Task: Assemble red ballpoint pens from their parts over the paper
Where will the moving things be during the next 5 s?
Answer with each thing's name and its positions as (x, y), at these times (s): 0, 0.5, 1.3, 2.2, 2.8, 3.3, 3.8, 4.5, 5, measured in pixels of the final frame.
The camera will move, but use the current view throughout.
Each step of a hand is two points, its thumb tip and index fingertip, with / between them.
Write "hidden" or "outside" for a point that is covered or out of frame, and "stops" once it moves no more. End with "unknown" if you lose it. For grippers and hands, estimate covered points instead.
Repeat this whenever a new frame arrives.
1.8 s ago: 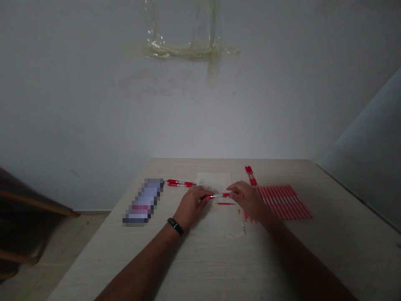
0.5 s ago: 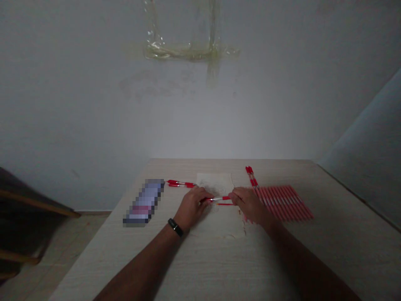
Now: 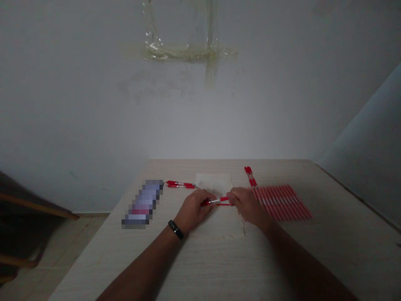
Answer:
red ballpoint pen: (212, 201) (208, 202) (204, 199) (201, 198) (205, 201) (205, 201) stops
red ink refill: (226, 205) (226, 205) (226, 197) (231, 189) hidden hidden hidden hidden hidden
left hand: (214, 206)/(216, 201) (213, 203)/(214, 203) (209, 200)/(208, 201) (204, 198)/(206, 196) (213, 202)/(214, 201) (214, 203)/(214, 202) (211, 202)/(211, 202) (208, 204)/(210, 203) (209, 204)/(209, 204)
right hand: (228, 194)/(233, 205) (226, 200)/(229, 204) (230, 198)/(230, 200) (235, 188)/(231, 191) (228, 199)/(228, 197) (226, 198)/(228, 201) (225, 202)/(224, 197) (229, 205)/(227, 201) (228, 200)/(227, 201)

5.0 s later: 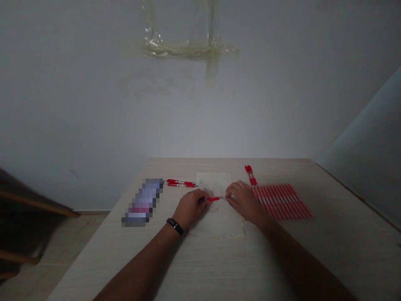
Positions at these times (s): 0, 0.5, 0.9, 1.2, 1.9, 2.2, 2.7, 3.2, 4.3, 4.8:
right hand: (227, 199)/(227, 199) (227, 200)/(227, 200) (226, 201)/(226, 198) (226, 200)/(226, 200) (231, 197)/(229, 198) (229, 198)/(228, 197) (226, 200)/(225, 199) (225, 198)/(225, 200) (225, 196)/(228, 207) (224, 195)/(228, 208)

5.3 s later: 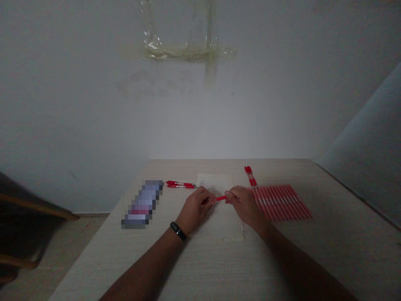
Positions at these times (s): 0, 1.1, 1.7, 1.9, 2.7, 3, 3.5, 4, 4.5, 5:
red ballpoint pen: (209, 201) (209, 193) (209, 194) (208, 194) (218, 190) (225, 197) (231, 197) (236, 195) (226, 188) (212, 191)
left hand: (215, 202)/(216, 202) (210, 193)/(209, 194) (211, 194)/(209, 193) (210, 193)/(208, 193) (208, 193)/(206, 192) (218, 206)/(216, 204) (213, 224)/(217, 201) (214, 224)/(216, 200) (218, 207)/(219, 197) (208, 190)/(211, 190)
right hand: (226, 192)/(228, 203) (227, 198)/(225, 197) (226, 200)/(224, 200) (226, 199)/(222, 198) (232, 191)/(232, 190) (229, 192)/(226, 195) (229, 193)/(231, 200) (234, 191)/(236, 198) (230, 191)/(233, 190) (228, 195)/(225, 191)

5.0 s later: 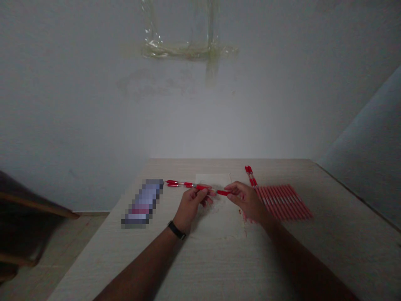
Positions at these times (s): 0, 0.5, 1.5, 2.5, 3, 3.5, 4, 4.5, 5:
red ballpoint pen: (212, 191) (210, 190) (209, 189) (218, 200) (209, 196) (213, 192) (262, 175) (258, 176) (256, 175)
left hand: (209, 189)/(212, 190) (206, 188)/(210, 189) (205, 187)/(209, 188) (220, 209)/(218, 200) (216, 202)/(212, 201) stops
right hand: (229, 195)/(226, 191) (230, 195)/(227, 195) (229, 196)/(226, 195) (228, 194)/(227, 181) (220, 206)/(219, 200) (225, 201)/(224, 199) (267, 181)/(267, 183) (264, 183)/(264, 186) (263, 179)/(265, 183)

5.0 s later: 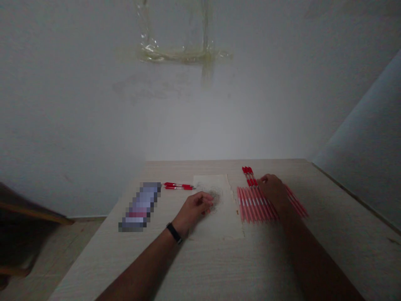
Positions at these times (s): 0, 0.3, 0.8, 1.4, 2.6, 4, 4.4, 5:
red ballpoint pen: (179, 188) (179, 188) (179, 188) (177, 196) (198, 203) (200, 206) (199, 207) (199, 210)
left hand: (213, 203)/(213, 201) (212, 202)/(211, 201) (194, 201)/(194, 192) (185, 200)/(187, 195) (207, 202)/(211, 200) (213, 206)/(211, 210) (213, 207)/(213, 210) (213, 218)/(212, 211)
right hand: (260, 180)/(262, 183) (254, 178)/(255, 181) (226, 200)/(227, 204) (227, 200)/(227, 205) (226, 210)/(225, 205) (224, 214)/(220, 206) (224, 210)/(222, 204) (230, 200)/(227, 196)

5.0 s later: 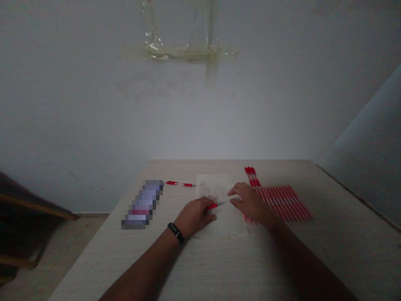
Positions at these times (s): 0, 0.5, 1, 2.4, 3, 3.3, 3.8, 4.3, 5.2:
small metal pen tip: (220, 204) (219, 205) hidden (223, 204) (232, 193) (231, 195) hidden hidden hidden
left hand: (215, 218)/(214, 211) (209, 218)/(213, 214) (218, 212)/(217, 212) (216, 206)/(217, 209) (213, 205)/(215, 206) (212, 207)/(213, 208) stops
right hand: (232, 200)/(230, 197) (233, 202)/(231, 200) (223, 204)/(225, 208) (223, 205)/(221, 204) (234, 195)/(231, 194) (236, 197)/(231, 198) (232, 196)/(230, 196) (225, 205)/(224, 206) (230, 197)/(229, 198)

